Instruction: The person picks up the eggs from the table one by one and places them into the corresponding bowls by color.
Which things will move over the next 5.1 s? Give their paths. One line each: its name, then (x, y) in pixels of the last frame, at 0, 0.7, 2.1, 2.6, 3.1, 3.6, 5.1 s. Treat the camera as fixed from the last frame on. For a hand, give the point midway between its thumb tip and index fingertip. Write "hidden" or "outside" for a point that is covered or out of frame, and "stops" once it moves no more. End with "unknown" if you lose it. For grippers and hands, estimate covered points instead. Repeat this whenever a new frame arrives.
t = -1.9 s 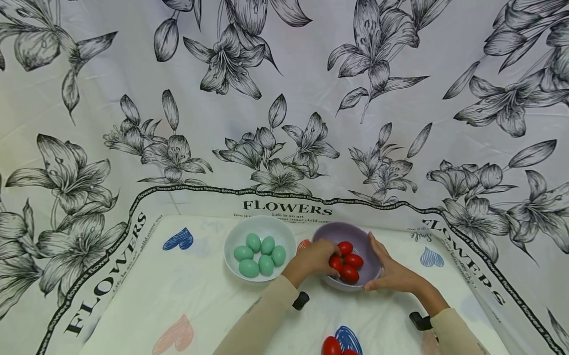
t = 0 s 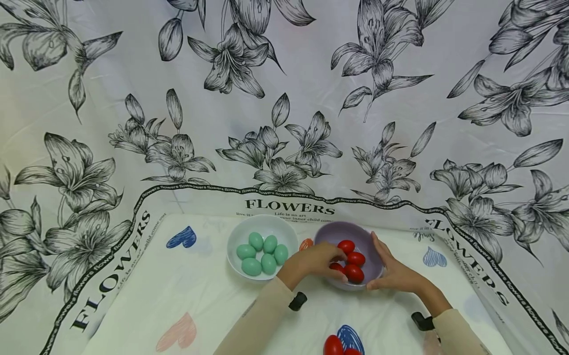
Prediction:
red egg: (333, 346) (333, 346) (333, 347) (334, 335) (331, 290) (332, 254) (336, 246)
left hand: (342, 273) (347, 318) outside (338, 338) (335, 295) (335, 260) (331, 254)

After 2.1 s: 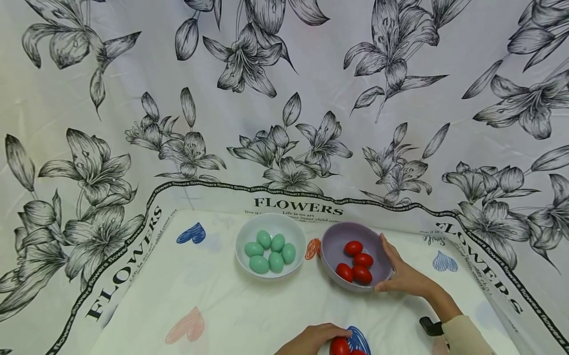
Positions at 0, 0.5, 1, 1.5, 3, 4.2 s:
red egg: (340, 347) (341, 335) (339, 290) (340, 255) (344, 246) (343, 245)
left hand: outside (345, 339) (343, 295) (343, 260) (339, 254) (343, 249)

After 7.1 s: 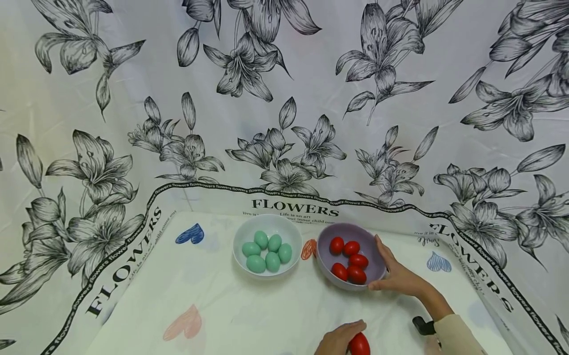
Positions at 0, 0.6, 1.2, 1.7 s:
red egg: (359, 345) (339, 267) (337, 251) (336, 254)
left hand: (367, 348) (343, 268) (337, 254) (333, 259)

